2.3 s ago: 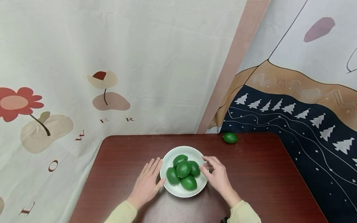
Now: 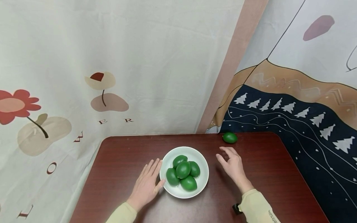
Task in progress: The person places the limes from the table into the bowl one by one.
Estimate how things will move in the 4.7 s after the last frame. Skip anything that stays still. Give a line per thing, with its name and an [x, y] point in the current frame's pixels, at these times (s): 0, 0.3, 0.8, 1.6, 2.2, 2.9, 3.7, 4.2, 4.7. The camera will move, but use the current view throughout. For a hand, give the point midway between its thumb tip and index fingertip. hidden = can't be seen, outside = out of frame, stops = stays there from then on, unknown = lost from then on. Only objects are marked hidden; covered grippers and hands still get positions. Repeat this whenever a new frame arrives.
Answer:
right hand: [214, 152] [216, 150] [219, 148] [223, 145] [224, 142] [225, 138] stops

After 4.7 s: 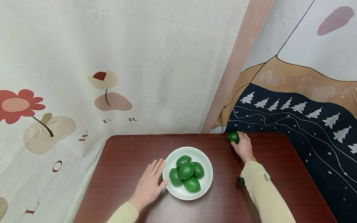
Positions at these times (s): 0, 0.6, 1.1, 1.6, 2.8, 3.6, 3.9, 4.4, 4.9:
green lime: [234, 138] [234, 139] [234, 139] [236, 141] [238, 147] [235, 152] [234, 153] [231, 156] [225, 161]
right hand: [231, 137] [231, 138] [230, 139] [232, 140] [232, 146] [230, 152] [229, 153] [225, 155] [219, 160]

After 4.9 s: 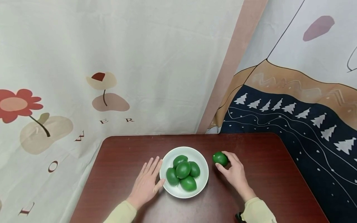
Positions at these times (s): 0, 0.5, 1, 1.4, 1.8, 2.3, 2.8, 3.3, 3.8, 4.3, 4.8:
green lime: [220, 159] [216, 164] [210, 169] [207, 172] [202, 175] [198, 178] [192, 182] [186, 186] [183, 188] stops
right hand: [215, 159] [210, 164] [205, 169] [201, 171] [196, 174] [192, 177] [185, 182] [179, 186] [176, 187] [175, 188] [173, 188]

